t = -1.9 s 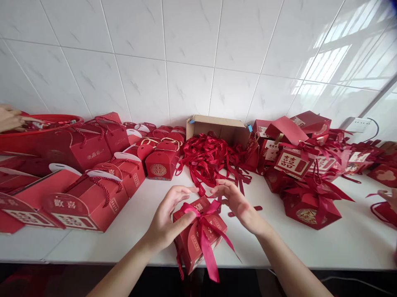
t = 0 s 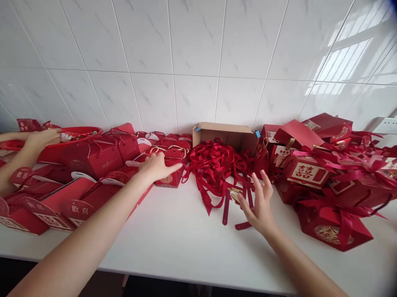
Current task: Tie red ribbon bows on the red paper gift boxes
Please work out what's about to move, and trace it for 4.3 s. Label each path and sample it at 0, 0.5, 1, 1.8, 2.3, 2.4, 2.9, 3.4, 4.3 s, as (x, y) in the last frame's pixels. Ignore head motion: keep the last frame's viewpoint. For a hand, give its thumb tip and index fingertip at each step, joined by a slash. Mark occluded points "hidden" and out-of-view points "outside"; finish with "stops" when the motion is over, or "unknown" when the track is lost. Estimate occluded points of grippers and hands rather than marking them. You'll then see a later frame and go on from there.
small red gift box with cord handles: (169, 170) (186, 197) (190, 212) (193, 208) (193, 208) (193, 208) (193, 208) (198, 212) (201, 216)
red satin ribbon: hidden hidden (223, 165) (253, 188) (254, 199) (256, 200) (243, 206) (238, 212) (236, 220)
left hand: (179, 163)/(165, 155) (182, 207)/(184, 182) (182, 230)/(192, 189) (235, 231)/(242, 258) unknown
right hand: (244, 193)/(256, 172) (229, 213)/(219, 209) (222, 168)/(223, 172) (277, 135)/(273, 128) (275, 130)/(272, 131) (275, 132)/(274, 131) (212, 183)/(225, 192) (214, 197)/(228, 194) (205, 199)/(210, 201)

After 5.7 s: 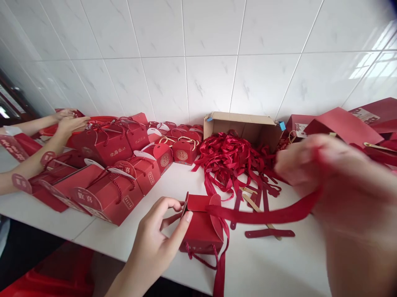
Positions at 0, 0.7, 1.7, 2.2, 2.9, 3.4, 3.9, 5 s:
small red gift box with cord handles: (202, 224) (208, 234) stops
red satin ribbon: hidden (238, 247) (211, 217) (213, 222) (193, 208) (206, 211) (207, 214) (200, 232)
left hand: (190, 213)/(183, 217) (189, 217)/(187, 232) (163, 212)/(158, 216) (180, 225)/(168, 239) (174, 229)/(180, 214) (168, 208)/(181, 198) (162, 204)/(165, 204) (168, 161)/(168, 172)

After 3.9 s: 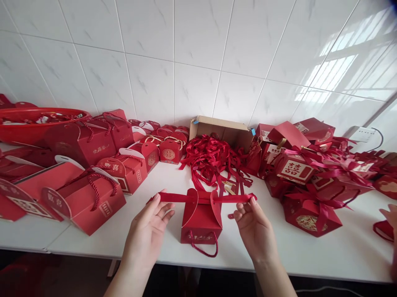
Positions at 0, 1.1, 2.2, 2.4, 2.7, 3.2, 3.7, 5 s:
red satin ribbon: (202, 199) (208, 199) (211, 200) (211, 201) (213, 201) (215, 174) (211, 174) (204, 204)
left hand: (161, 195)/(163, 195) (184, 149)/(181, 159) (199, 129)/(202, 127) (203, 124)/(205, 128) (206, 127)/(205, 138) (220, 134)/(217, 145) (215, 154)/(214, 146) (183, 200)/(181, 195)
right hand: (249, 198)/(248, 201) (259, 154)/(256, 168) (259, 125)/(248, 138) (258, 123)/(245, 135) (258, 121)/(248, 136) (237, 129)/(234, 136) (226, 155)/(213, 160) (233, 198)/(230, 199)

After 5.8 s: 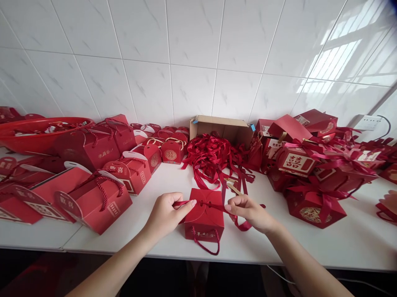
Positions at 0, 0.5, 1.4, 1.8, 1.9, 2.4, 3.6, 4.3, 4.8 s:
red satin ribbon: (206, 205) (212, 196) (202, 195) (200, 193) (205, 190) (203, 196) (201, 197) (200, 196) (206, 205)
left hand: (193, 201)/(172, 208) (207, 198)/(207, 187) (193, 189)/(183, 200) (218, 176)/(208, 179) (220, 171)/(215, 166) (201, 196)/(195, 201) (194, 199)/(194, 201) (197, 198)/(197, 193) (197, 204)/(200, 202)
right hand: (225, 207)/(237, 220) (222, 199)/(220, 197) (208, 191)/(209, 201) (201, 202)/(203, 208) (200, 200)/(205, 211) (204, 193)/(211, 192) (206, 200)/(202, 201) (204, 194)/(199, 203) (217, 201)/(214, 197)

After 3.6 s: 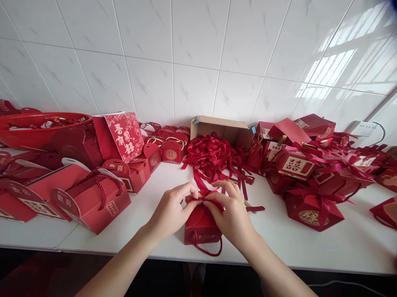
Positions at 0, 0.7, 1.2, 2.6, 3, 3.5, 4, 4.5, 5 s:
small red gift box with cord handles: (202, 223) (202, 223) (202, 223) (201, 229) (199, 231) stops
red satin ribbon: (202, 197) (202, 197) (208, 206) (209, 216) stops
left hand: (195, 200)/(195, 202) (198, 198)/(199, 194) (198, 204)/(202, 203) (196, 207)/(197, 210) (202, 200)/(197, 207) (203, 209)/(193, 207) (199, 216)/(192, 217) (203, 212)/(198, 218) (200, 206)/(193, 210)
right hand: (207, 200)/(203, 201) (206, 194)/(201, 204) (218, 202)/(215, 198) (224, 221)/(199, 222) stops

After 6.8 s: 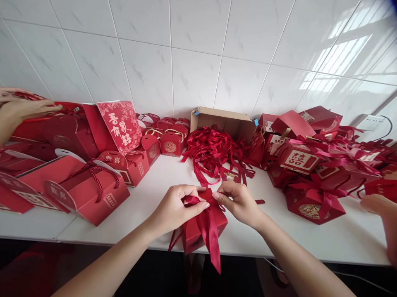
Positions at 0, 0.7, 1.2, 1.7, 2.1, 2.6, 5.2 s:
red satin ribbon: (209, 205) (210, 206) (209, 205) (208, 205) (203, 209) (201, 208) hidden
left hand: (208, 202)/(193, 210) (207, 203)/(192, 210) (207, 195)/(203, 204) (203, 191)/(197, 204) (201, 190)/(194, 204) (194, 192)/(188, 203) unknown
right hand: (212, 193)/(223, 204) (217, 192)/(225, 206) (223, 189)/(229, 204) (209, 198)/(208, 197) (202, 206)/(205, 210) (203, 206)/(206, 211) unknown

